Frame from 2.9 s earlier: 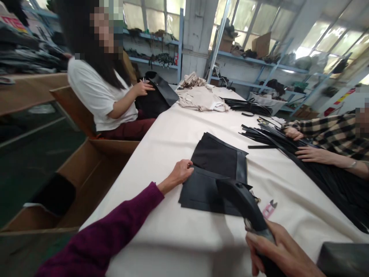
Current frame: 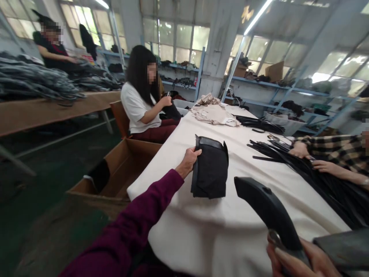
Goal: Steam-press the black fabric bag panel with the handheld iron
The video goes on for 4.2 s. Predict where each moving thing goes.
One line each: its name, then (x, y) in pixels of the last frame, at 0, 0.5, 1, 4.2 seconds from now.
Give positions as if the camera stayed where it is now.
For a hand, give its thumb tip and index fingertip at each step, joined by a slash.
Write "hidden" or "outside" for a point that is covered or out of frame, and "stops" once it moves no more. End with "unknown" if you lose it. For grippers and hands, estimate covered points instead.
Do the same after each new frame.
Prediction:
black handheld iron with gray hose: hidden hidden (226, 233) (213, 181)
black fabric bag panel with gold zipper: (210, 168) (200, 182) (201, 181) (197, 192)
left hand: (205, 152)/(205, 150) (191, 200)/(190, 203) (198, 201)/(198, 204) (191, 154)/(182, 156)

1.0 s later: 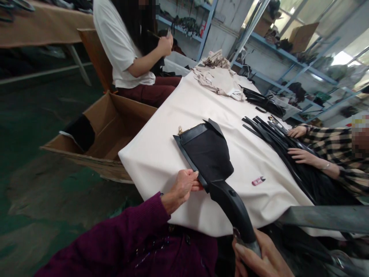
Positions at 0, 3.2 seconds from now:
black handheld iron with gray hose: (232, 206) (241, 158)
black fabric bag panel with gold zipper: (206, 154) (214, 168)
left hand: (200, 173)/(201, 176) (211, 120)/(197, 122)
right hand: (229, 236)/(232, 248) (239, 188)/(238, 204)

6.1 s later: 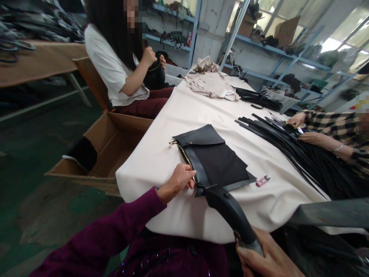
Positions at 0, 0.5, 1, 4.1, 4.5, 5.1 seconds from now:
black handheld iron with gray hose: (231, 212) (228, 192) (226, 170) hidden hidden hidden
black fabric bag panel with gold zipper: (213, 160) (216, 158) (212, 159) (205, 96) (204, 86) hidden
left hand: (197, 172)/(193, 178) (180, 149)/(183, 145) (181, 140)/(178, 144) (202, 114)/(201, 117) (221, 136)/(220, 136) outside

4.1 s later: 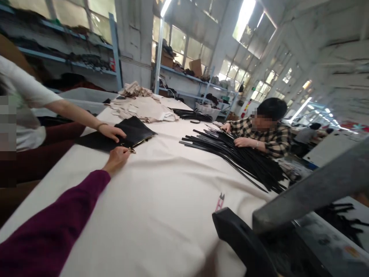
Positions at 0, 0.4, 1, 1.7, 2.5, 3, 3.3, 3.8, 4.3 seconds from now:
black fabric bag panel with gold zipper: (120, 135) (113, 124) hidden hidden hidden hidden hidden hidden hidden
left hand: (132, 151)/(132, 155) (161, 176)/(161, 173) unknown

